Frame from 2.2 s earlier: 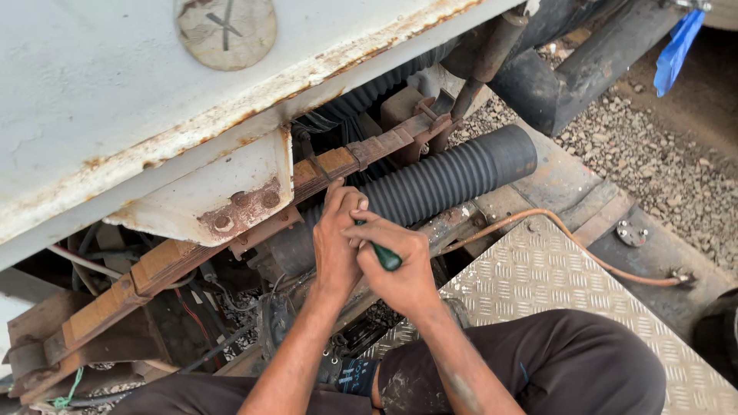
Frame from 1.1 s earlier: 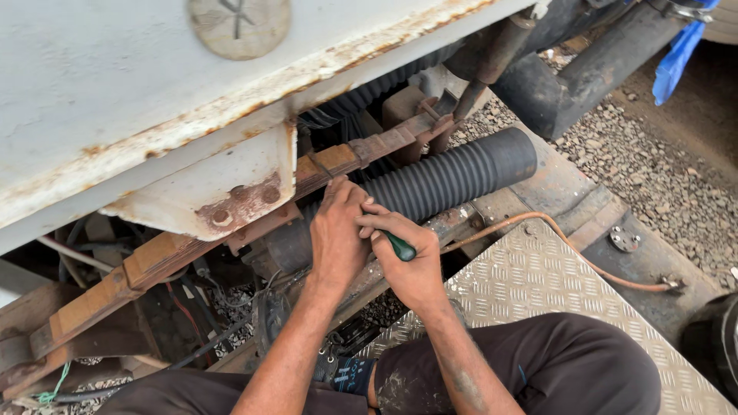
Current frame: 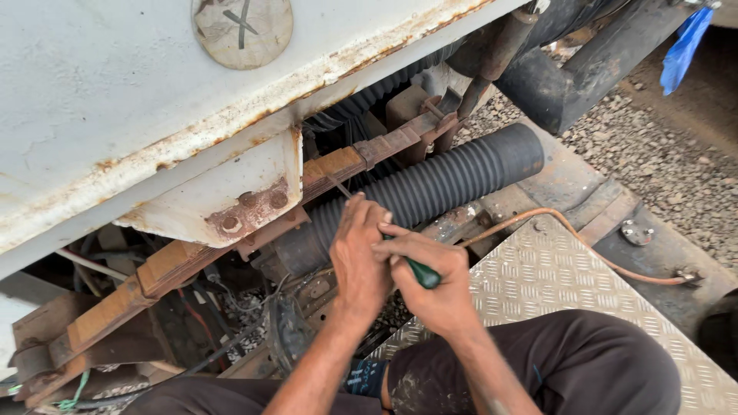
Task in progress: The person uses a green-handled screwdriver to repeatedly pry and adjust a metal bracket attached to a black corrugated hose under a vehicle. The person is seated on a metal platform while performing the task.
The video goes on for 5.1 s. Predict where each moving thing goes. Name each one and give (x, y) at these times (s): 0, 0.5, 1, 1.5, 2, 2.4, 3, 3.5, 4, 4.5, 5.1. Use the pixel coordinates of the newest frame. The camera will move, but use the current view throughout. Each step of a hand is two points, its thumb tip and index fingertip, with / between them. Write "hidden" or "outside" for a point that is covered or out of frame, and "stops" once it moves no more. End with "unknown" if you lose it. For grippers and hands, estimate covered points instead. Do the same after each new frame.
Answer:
green-handled screwdriver: (386, 234) (389, 230) (382, 216) (386, 233) (380, 222) (386, 226) (382, 222) (381, 226) (395, 227) (401, 229) (403, 216)
left hand: (387, 228)/(380, 216) (381, 222)/(379, 205) (386, 210)/(378, 204) (390, 222)/(384, 210) (400, 219)/(389, 215) (399, 217)/(386, 219) (393, 221)/(390, 213) (388, 219)/(389, 206) (402, 225)/(400, 213) (404, 238)/(404, 214) (397, 227)/(398, 189)
right hand: (401, 257)/(382, 246) (398, 249)/(379, 240) (398, 241)/(378, 227) (389, 248)/(374, 233) (390, 242)/(374, 226) (394, 246)/(379, 232) (393, 249)/(379, 230) (392, 249)/(379, 229) (405, 250)/(391, 231) (414, 256)/(402, 234) (414, 245)/(398, 221)

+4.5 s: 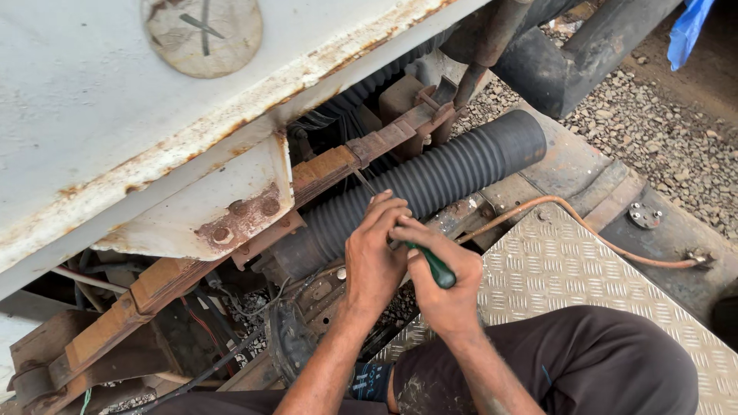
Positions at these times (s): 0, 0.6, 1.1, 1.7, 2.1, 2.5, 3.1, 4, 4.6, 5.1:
green-handled screwdriver: (400, 228) (401, 214) (401, 208) (402, 220) (406, 223) (405, 221) (400, 221) (387, 235) (370, 220) (371, 221)
left hand: (404, 236)/(403, 211) (396, 226)/(395, 187) (392, 215)/(398, 186) (397, 223)/(398, 197) (399, 235)/(401, 203) (399, 238)/(401, 209) (394, 228)/(394, 205) (379, 220)/(374, 200) (365, 205)/(357, 180) (367, 207)/(358, 180)
right hand: (415, 256)/(401, 234) (414, 245)/(397, 220) (409, 237)/(399, 220) (414, 248)/(405, 233) (416, 253)/(408, 241) (416, 257)/(408, 243) (408, 253)/(399, 237) (405, 269)/(394, 261) (384, 252)/(374, 241) (387, 253)/(375, 241)

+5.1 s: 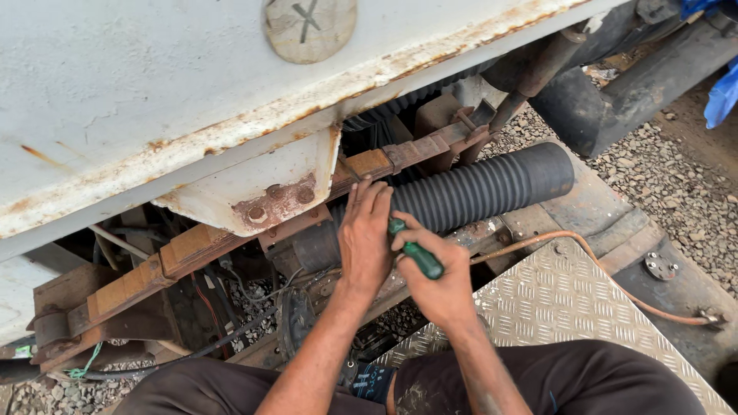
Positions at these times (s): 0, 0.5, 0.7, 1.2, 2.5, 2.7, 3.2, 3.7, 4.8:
green-handled screwdriver: (394, 226) (417, 243) (422, 241) (413, 233) (391, 240) (393, 232) (399, 248) (395, 247) (363, 244)
left hand: (391, 212)/(388, 185) (405, 233)/(404, 206) (409, 229)/(408, 203) (397, 219)/(398, 199) (388, 225)/(387, 208) (390, 214)/(387, 197) (400, 248)/(397, 217) (389, 229)/(388, 204) (363, 215)/(361, 198)
right hand: (406, 259)/(396, 245) (433, 280)/(424, 268) (437, 277)/(429, 266) (425, 263)/(420, 250) (408, 277)/(399, 261) (402, 267)/(394, 251) (413, 273)/(406, 263) (412, 282)/(405, 271) (380, 281)/(370, 267)

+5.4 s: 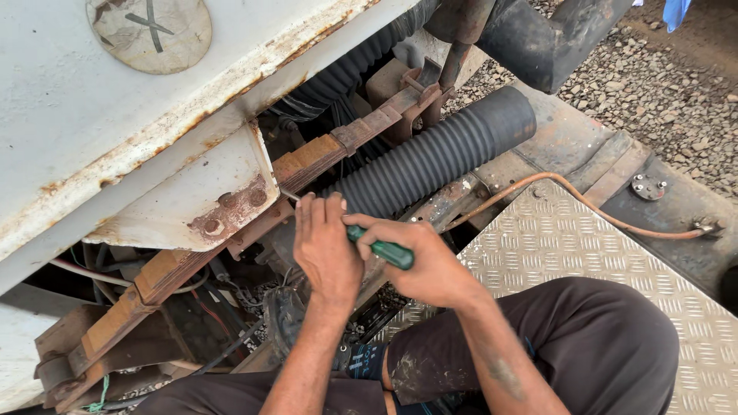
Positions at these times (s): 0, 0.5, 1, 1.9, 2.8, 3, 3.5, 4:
green-handled screwdriver: (351, 231) (345, 231) (369, 240) (369, 213) (384, 190) (384, 200) stops
left hand: (344, 217)/(334, 197) (343, 225)/(333, 198) (367, 223)/(358, 214) (344, 204)/(334, 197) (326, 203)/(339, 199) (328, 202)/(342, 199) (357, 206)/(364, 201) (367, 207)/(370, 200)
right hand: (391, 268)/(368, 254) (384, 271)/(361, 254) (384, 258)/(373, 228) (383, 231)/(384, 204) (396, 217)/(398, 198) (392, 219)/(395, 200) (397, 222)/(399, 197) (397, 228)/(395, 201)

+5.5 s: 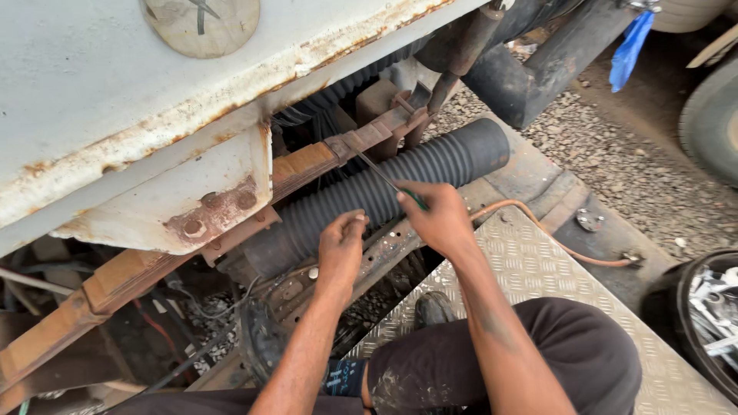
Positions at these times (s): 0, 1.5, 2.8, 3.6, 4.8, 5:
green-handled screwdriver: (392, 184) (406, 195) (397, 187) (401, 186) (399, 196) (392, 187)
left hand: (359, 220)/(365, 214) (361, 223)/(368, 217) (365, 228)/(373, 225) (360, 229)/(368, 228) (359, 231)/(368, 229) (361, 233)/(372, 233)
right hand: (399, 195)/(398, 182) (418, 213)/(415, 196) (407, 201)/(406, 188) (408, 195)/(408, 182) (405, 206)/(405, 192) (400, 197)/(400, 183)

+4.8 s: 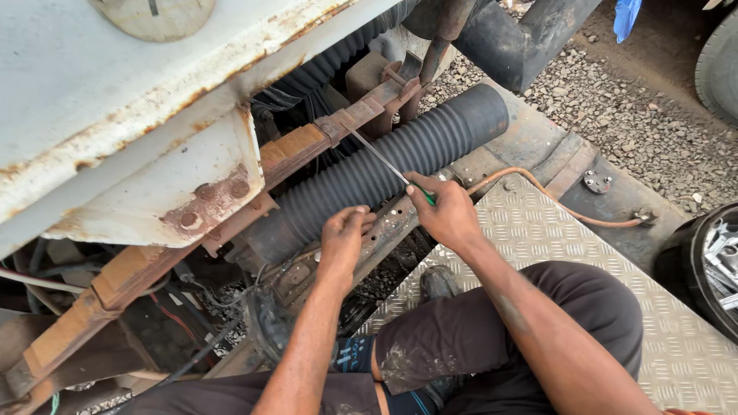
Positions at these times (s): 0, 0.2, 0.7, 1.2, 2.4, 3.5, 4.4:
green-handled screwdriver: (397, 173) (388, 164) (387, 170) (400, 168) (391, 175) (345, 208) (368, 219)
left hand: (360, 212)/(369, 209) (363, 214)/(373, 212) (360, 214)/(370, 213) (356, 214)/(366, 213) (354, 210)/(365, 208) (329, 205)/(309, 179) (371, 196)/(361, 187)
right hand: (403, 182)/(402, 168) (397, 173)/(397, 159) (394, 176)/(392, 162) (412, 178)/(410, 161) (402, 199)/(404, 187) (366, 240)/(353, 211) (380, 231)/(375, 208)

